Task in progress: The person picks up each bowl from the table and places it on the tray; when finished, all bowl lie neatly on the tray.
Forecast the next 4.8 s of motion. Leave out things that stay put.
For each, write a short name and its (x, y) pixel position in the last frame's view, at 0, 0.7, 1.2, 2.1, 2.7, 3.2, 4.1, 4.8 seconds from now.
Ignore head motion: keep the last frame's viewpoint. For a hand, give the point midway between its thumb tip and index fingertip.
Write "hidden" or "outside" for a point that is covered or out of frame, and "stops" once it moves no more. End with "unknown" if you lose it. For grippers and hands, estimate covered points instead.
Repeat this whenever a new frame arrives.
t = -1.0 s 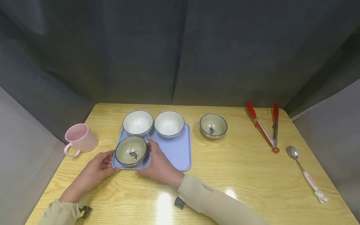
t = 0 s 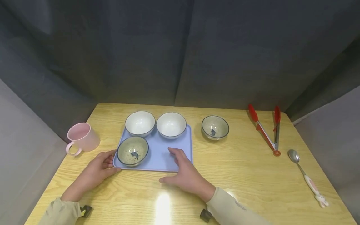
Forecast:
right hand: (170, 161) (193, 141) (215, 124) (226, 124) (223, 129) unknown

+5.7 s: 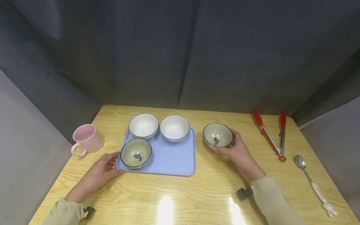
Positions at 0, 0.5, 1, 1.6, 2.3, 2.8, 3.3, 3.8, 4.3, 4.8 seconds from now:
beige bowl with blue fish pattern: (218, 136) (211, 139) (204, 141) (195, 145) (187, 149) (178, 155) (171, 156) stops
right hand: (226, 137) (219, 140) (212, 142) (204, 146) (196, 150) (188, 155) (181, 155) stops

